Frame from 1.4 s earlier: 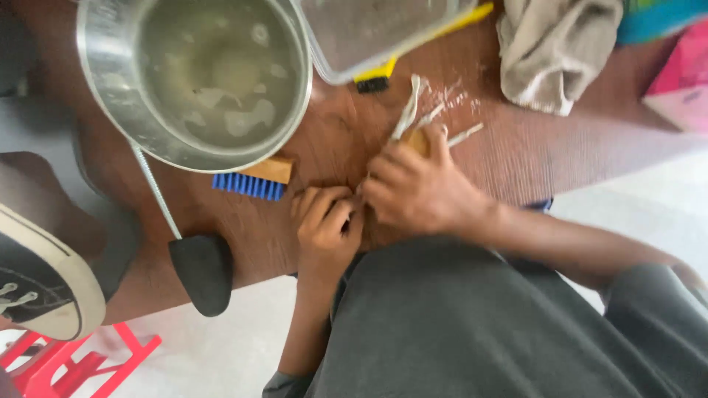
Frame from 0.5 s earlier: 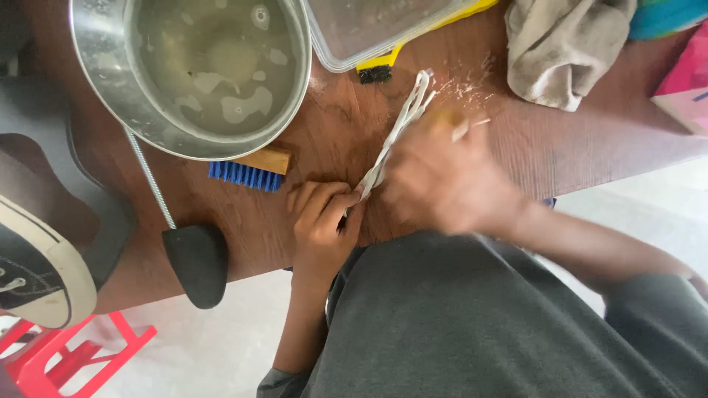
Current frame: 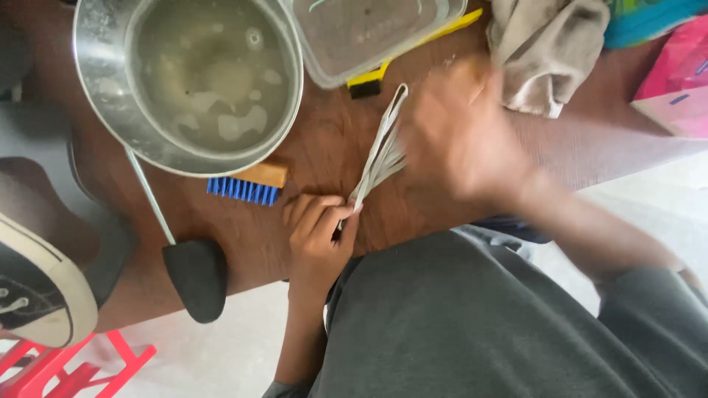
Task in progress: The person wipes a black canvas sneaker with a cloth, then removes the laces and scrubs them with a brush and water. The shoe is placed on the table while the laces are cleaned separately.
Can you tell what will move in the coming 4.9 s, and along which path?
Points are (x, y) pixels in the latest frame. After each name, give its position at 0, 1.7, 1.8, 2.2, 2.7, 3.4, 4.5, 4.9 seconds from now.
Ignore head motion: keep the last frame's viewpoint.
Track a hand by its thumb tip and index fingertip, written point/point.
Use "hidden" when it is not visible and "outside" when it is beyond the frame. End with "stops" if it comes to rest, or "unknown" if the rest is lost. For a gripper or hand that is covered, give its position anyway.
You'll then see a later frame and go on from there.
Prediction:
white shoelace bundle: (383, 149) (383, 135) (385, 122) (386, 159) (397, 148) (411, 158) (406, 173) hidden
wooden brush with brown bristles: hidden (397, 166) (388, 157) (483, 139) (529, 144) (522, 130) (455, 154) (413, 179)
left hand: (355, 198)/(355, 214) (341, 208)/(343, 221) (344, 208)/(339, 231) (365, 216)/(352, 213) (354, 177)/(417, 164) (410, 176)/(382, 177) (384, 183)/(390, 179) (375, 187)/(384, 189)
right hand: (425, 107)/(427, 100) (402, 167)/(403, 175) (370, 197)/(361, 192) (488, 127)/(461, 130) (642, 118)/(516, 127) (560, 130)/(515, 100) (426, 160)/(435, 145) (388, 199)/(404, 168)

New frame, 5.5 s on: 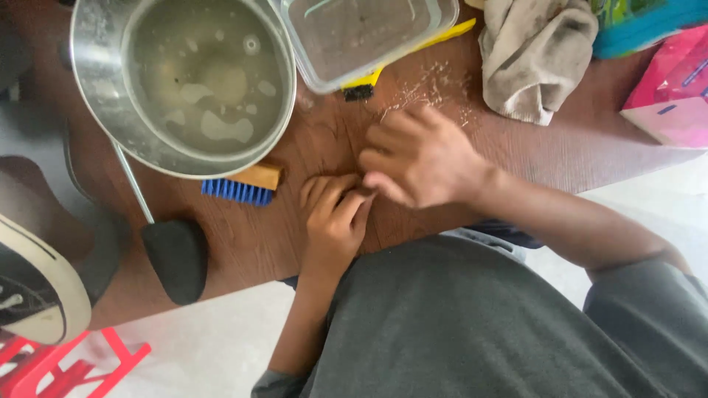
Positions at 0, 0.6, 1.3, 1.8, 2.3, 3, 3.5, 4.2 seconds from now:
white shoelace bundle: hidden hidden (380, 164) (371, 177) (375, 172) (382, 163) (388, 149) (384, 156)
wooden brush with brown bristles: (404, 160) (404, 156) (419, 124) (402, 147) (393, 144) (433, 115) (437, 117) (431, 127)
left hand: (369, 191)/(368, 196) (367, 189)/(368, 197) (369, 185)/(370, 196) (369, 189)/(369, 198) (363, 188)/(365, 202) (374, 189)/(371, 196) (374, 175)/(372, 181) (370, 174)/(372, 182)
right hand: (365, 188)/(386, 166) (360, 166)/(391, 166) (388, 112)/(408, 134) (362, 133)/(394, 150) (345, 144)/(380, 160) (397, 102)/(431, 122) (412, 98)/(439, 122) (395, 108)/(420, 142)

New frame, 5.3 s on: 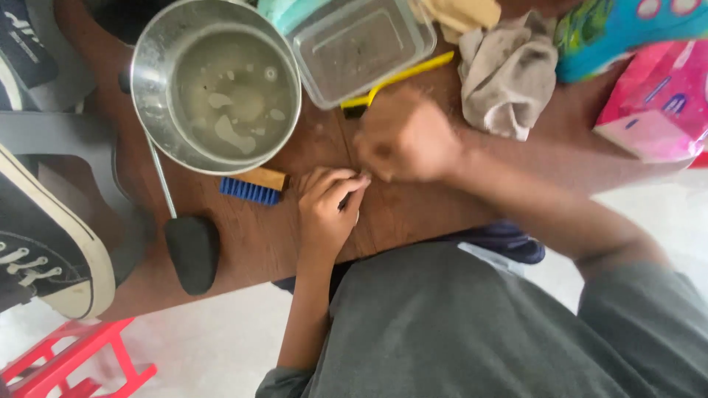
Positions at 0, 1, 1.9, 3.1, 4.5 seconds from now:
white shoelace bundle: hidden (372, 165) (369, 163) (365, 154) (362, 152)
wooden brush with brown bristles: (393, 142) (404, 134) (397, 130) (413, 126) (409, 130)
left hand: (363, 177)/(364, 185) (367, 179)/(363, 188) (366, 180)/(364, 187) (347, 191)/(349, 195) (342, 180)/(343, 183)
right hand: (366, 137)/(385, 152) (383, 122)/(399, 140) (370, 120)/(393, 142) (383, 142)/(393, 125) (371, 128)/(391, 124)

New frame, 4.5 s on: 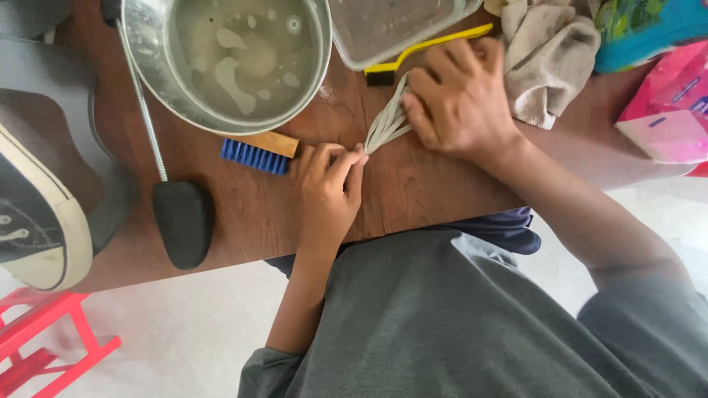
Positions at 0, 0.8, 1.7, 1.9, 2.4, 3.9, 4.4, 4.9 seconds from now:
white shoelace bundle: (387, 122) (403, 89) (412, 80) (379, 125) (382, 116) (423, 103) (372, 119) (385, 151)
wooden brush with brown bristles: (442, 102) (396, 136) (413, 127) (430, 99) (439, 94) (467, 129) (424, 131) (422, 125)
left hand: (361, 152)/(362, 156) (359, 156)/(353, 163) (355, 155)/(357, 157) (358, 150)/(359, 154) (358, 150)/(359, 154) (422, 129)/(415, 99) (384, 147)/(384, 160) (374, 158)/(388, 154)
right hand: (402, 95)/(421, 93) (365, 141)/(375, 135) (388, 128)/(390, 119) (401, 100)/(404, 101) (405, 96)/(409, 90) (444, 120)/(447, 120) (397, 121)/(409, 133) (398, 115)/(411, 124)

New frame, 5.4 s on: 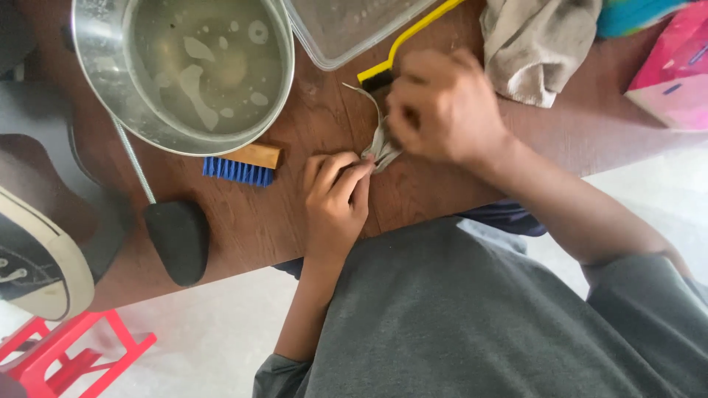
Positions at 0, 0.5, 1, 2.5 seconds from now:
white shoelace bundle: (382, 147) (384, 162) (386, 162) (365, 149)
wooden brush with brown bristles: (423, 113) (414, 127) (406, 119) (410, 140)
left hand: (369, 159)/(375, 164) (361, 171)/(384, 168) (357, 174)/(389, 167) (371, 163)/(374, 162)
right hand: (401, 99)/(415, 112) (389, 106)/(406, 121) (378, 104)/(389, 113) (384, 124)/(398, 142)

